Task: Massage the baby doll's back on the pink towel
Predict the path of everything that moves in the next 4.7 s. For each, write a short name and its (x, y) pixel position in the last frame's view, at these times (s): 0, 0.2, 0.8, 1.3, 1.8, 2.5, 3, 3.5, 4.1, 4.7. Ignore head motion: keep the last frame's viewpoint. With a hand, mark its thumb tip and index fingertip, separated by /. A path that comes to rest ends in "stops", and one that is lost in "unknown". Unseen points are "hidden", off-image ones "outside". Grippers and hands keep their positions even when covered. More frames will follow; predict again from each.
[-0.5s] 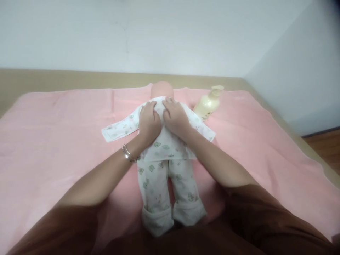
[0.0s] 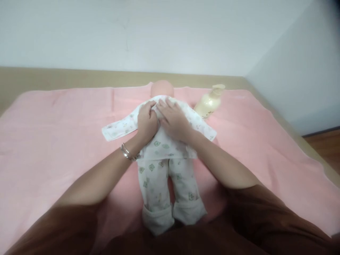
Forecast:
left hand: (151, 112)/(157, 104) (152, 112)/(157, 104) (152, 112)/(158, 104) (156, 109)/(156, 102) (161, 113)/(160, 103) (163, 118)/(162, 105) (161, 114)/(158, 103) (158, 114)/(160, 102) (157, 111)/(159, 101) (164, 117)/(160, 104)
right hand: (162, 118)/(156, 106) (163, 116)/(164, 103) (162, 121)/(163, 107) (163, 112)/(163, 100) (167, 116)/(167, 104) (167, 112)/(168, 101) (166, 109)/(167, 99) (165, 119)/(165, 110) (164, 113)/(162, 102) (167, 109)/(163, 102)

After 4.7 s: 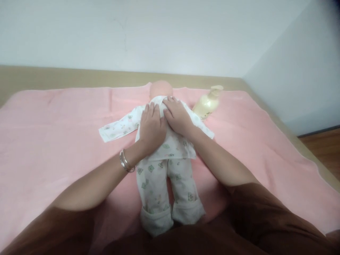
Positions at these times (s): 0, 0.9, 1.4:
left hand: (162, 117)/(159, 105) (162, 115)/(157, 104) (155, 108)/(156, 102)
right hand: (166, 109)/(161, 103) (165, 110)/(163, 99) (161, 117)/(156, 107)

